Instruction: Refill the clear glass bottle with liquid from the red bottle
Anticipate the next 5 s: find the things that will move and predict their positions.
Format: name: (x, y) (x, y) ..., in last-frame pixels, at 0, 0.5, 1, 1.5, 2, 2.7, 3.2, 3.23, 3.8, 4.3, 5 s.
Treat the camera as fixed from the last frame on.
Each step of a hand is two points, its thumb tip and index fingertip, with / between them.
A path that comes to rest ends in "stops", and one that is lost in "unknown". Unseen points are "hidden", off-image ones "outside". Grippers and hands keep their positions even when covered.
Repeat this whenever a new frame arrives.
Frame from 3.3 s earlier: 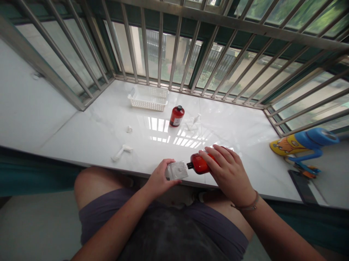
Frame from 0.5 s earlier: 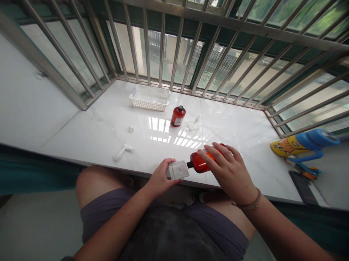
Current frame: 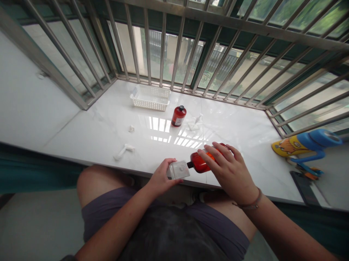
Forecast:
open-necked red bottle: (206, 159) (205, 160) (205, 160) (205, 159) (204, 160) (203, 160) (202, 160) (202, 160) (202, 159) (202, 159) (201, 168)
right hand: (210, 162)/(199, 152) (210, 161)/(198, 152) (210, 161)/(197, 152) (209, 161)/(197, 153) (208, 162)/(195, 154) (208, 162)/(194, 154) (206, 162)/(194, 154) (206, 162)/(194, 154) (206, 162)/(193, 155) (207, 163)/(193, 155) (206, 171)/(200, 156)

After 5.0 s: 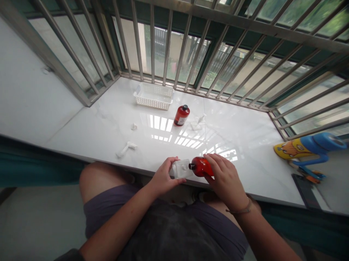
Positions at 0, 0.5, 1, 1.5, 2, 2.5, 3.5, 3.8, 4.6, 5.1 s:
open-necked red bottle: (204, 167) (220, 172) (228, 176) (234, 176) (238, 177) (184, 189) (167, 183) (169, 182) (175, 178) (174, 179)
clear square glass bottle: (181, 170) (168, 164) (159, 162) (161, 157) (167, 153) (172, 155) stops
small black bottle cap: hidden hidden (222, 161) (222, 161) (222, 161) (222, 161) (221, 161) (221, 163) (196, 177) (195, 180)
left hand: (185, 182)/(179, 161) (171, 173)/(164, 157) (161, 168)/(155, 155) (164, 162)/(157, 150) (168, 158)/(162, 142) (190, 212)/(183, 171) (171, 192)/(169, 171) (172, 191)/(170, 171) (176, 184)/(179, 167) (174, 185)/(180, 168)
right hand: (209, 171)/(203, 156) (211, 176)/(223, 164) (221, 178)/(231, 169) (226, 179)/(236, 170) (233, 181)/(239, 170) (180, 199)/(185, 176) (219, 162)/(220, 156) (218, 165)/(221, 158) (201, 181)/(191, 171) (196, 183)/(190, 174)

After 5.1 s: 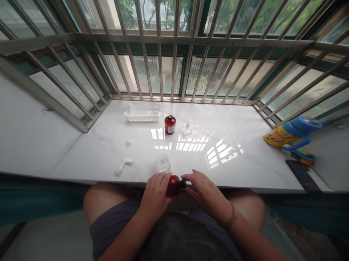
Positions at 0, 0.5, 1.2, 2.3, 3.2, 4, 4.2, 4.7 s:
left hand: (170, 192)/(173, 175) (172, 193)/(176, 177) (175, 197)/(179, 179) (174, 196)/(178, 178) (177, 197)/(178, 179) (173, 192)/(176, 177) (173, 191)/(176, 175) (183, 198)/(176, 175)
right hand: (188, 187)/(180, 180) (188, 192)/(183, 176) (190, 183)/(188, 175) (190, 195)/(186, 177) (190, 196)/(185, 182) (188, 191)/(191, 179) (188, 188)/(192, 178) (188, 187)/(190, 181)

